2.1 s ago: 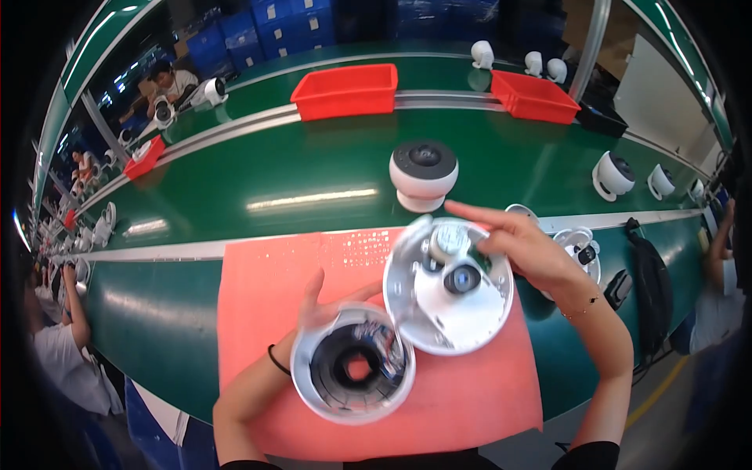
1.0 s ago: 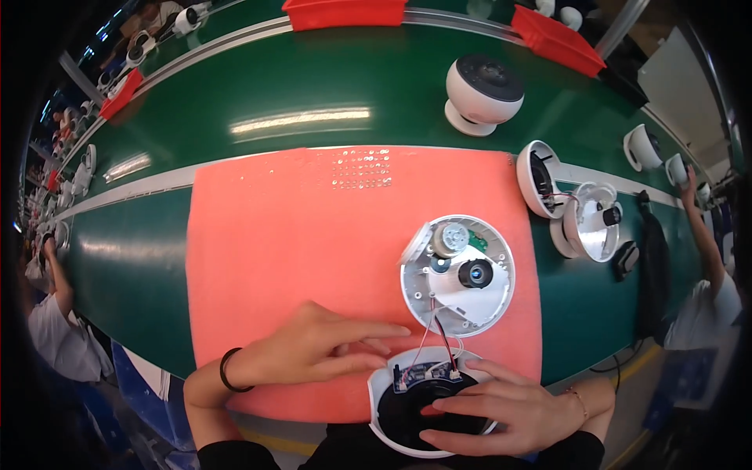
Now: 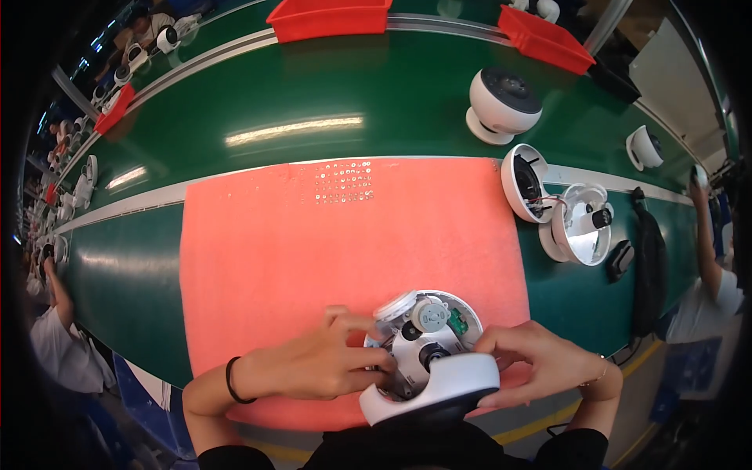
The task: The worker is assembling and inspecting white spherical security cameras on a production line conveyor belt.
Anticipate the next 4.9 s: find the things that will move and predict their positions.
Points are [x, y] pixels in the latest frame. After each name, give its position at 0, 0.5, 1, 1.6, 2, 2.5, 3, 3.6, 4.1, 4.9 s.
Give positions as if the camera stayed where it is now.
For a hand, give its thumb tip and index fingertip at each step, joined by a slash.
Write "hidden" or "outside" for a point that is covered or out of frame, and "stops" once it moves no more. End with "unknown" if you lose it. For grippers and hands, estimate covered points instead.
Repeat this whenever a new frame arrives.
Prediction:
white spherical security camera: [428, 358] [419, 348] [431, 344] [442, 343] [439, 341] [448, 348] [455, 291] [364, 97] [366, 92] [458, 87]
white spherical security camera: [566, 214] [566, 214] [566, 214] [566, 214] [566, 214] [566, 214] [566, 214] [566, 214] [566, 214] [586, 264]
left hand: [361, 381]/[377, 380] [397, 410]/[376, 361] [410, 400]/[360, 364] [399, 397]/[347, 374] [400, 394]/[347, 373] [405, 393]/[381, 346] [391, 354]/[370, 251] [272, 121]/[312, 99] [334, 68]/[335, 82] [571, 251]/[546, 228]
right hand: [487, 404]/[471, 363] [479, 361]/[459, 329] [473, 331]/[489, 325] [465, 326]/[486, 316] [447, 400]/[437, 357] [460, 346]/[451, 287] [412, 340]/[423, 225] [348, 162]/[402, 84] [444, 170]/[464, 102] [577, 336]/[584, 290]

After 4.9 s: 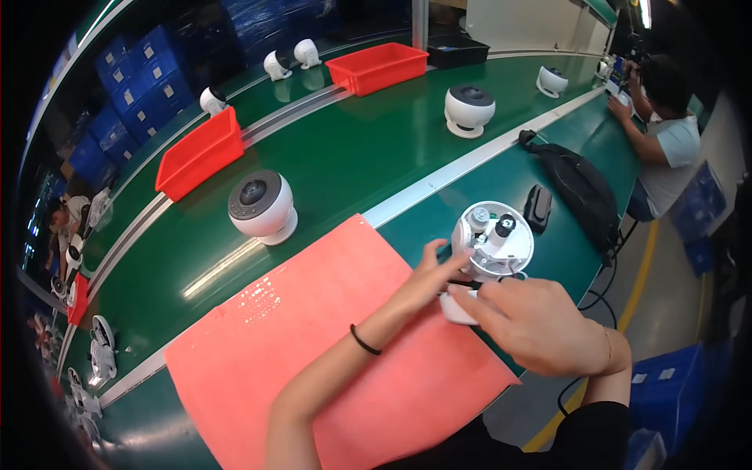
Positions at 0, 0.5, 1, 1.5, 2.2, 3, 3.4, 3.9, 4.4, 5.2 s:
white spherical security camera: [490, 249] [423, 302] [343, 407] [343, 396] [349, 384] [345, 379] [336, 379] [305, 341] [178, 293] [212, 239]
white spherical security camera: [102, 350] [102, 350] [102, 350] [102, 350] [102, 350] [102, 350] [102, 350] [102, 350] [102, 350] [133, 305]
left hand: [465, 249]/[445, 239] [384, 285]/[369, 245] [311, 411]/[291, 370] [328, 420]/[329, 416] [347, 434]/[314, 411] [344, 414]/[298, 414] [337, 408]/[298, 408] [322, 382]/[299, 322] [169, 312]/[184, 272] [131, 298]/[134, 312]
right hand: [493, 328]/[466, 290] [484, 425]/[472, 423] outside [392, 409]/[359, 378] [393, 396]/[381, 359] [372, 355]/[382, 329] [385, 404]/[334, 384] [351, 361]/[343, 303] [234, 336]/[223, 234] [238, 228]/[263, 211]

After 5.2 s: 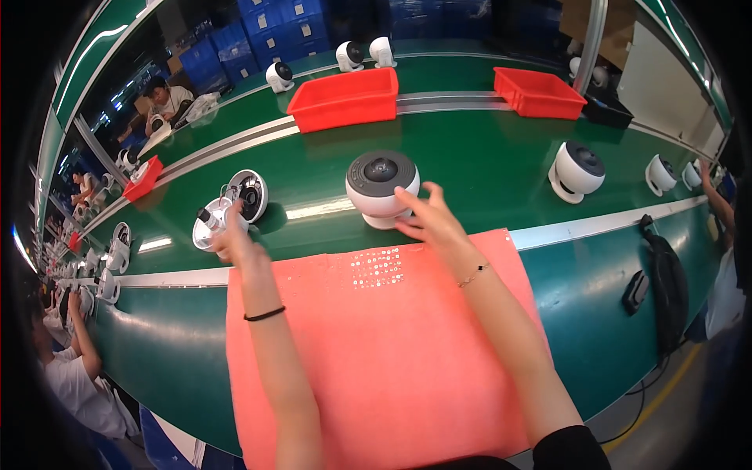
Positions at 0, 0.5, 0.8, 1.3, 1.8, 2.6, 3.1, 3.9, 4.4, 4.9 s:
white spherical security camera: [382, 188] [359, 201] stops
white spherical security camera: [227, 213] [235, 218] [254, 204] [275, 246] [331, 401] [333, 414] [357, 416] [349, 408] [342, 412] [335, 407]
left hand: [230, 204]/[222, 219] [212, 234]/[221, 233] [215, 213]/[234, 213] [249, 199]/[274, 201] [382, 356]/[377, 362] [314, 423]/[326, 409] [314, 438]/[304, 431] [325, 450]/[298, 419] [325, 449]/[291, 424] [316, 434]/[283, 421]
right hand: [400, 190]/[420, 185] [409, 183]/[419, 157] [355, 251]/[328, 214] [421, 279]/[409, 286] [410, 443]/[378, 406] [372, 449]/[354, 401] [395, 442]/[389, 398] [376, 424]/[371, 387] [364, 403]/[380, 382] [363, 395]/[371, 368]

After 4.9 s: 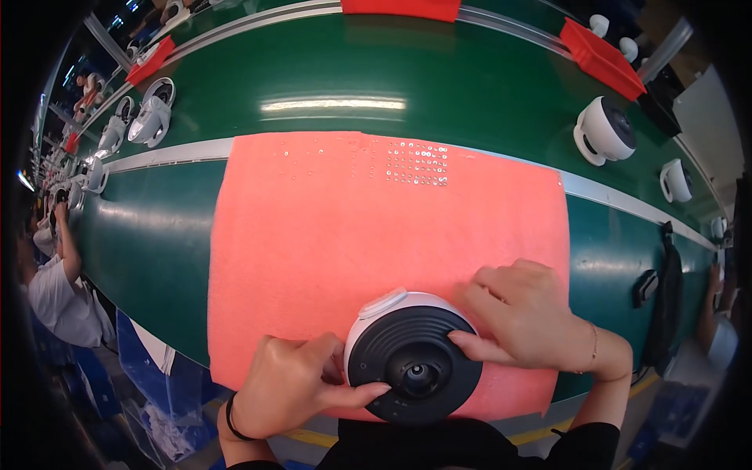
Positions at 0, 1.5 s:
white spherical security camera: [414, 357] [357, 197]
left hand: [376, 388]/[333, 370] [297, 272]/[293, 150]
right hand: [454, 344]/[464, 309] [391, 298]/[439, 113]

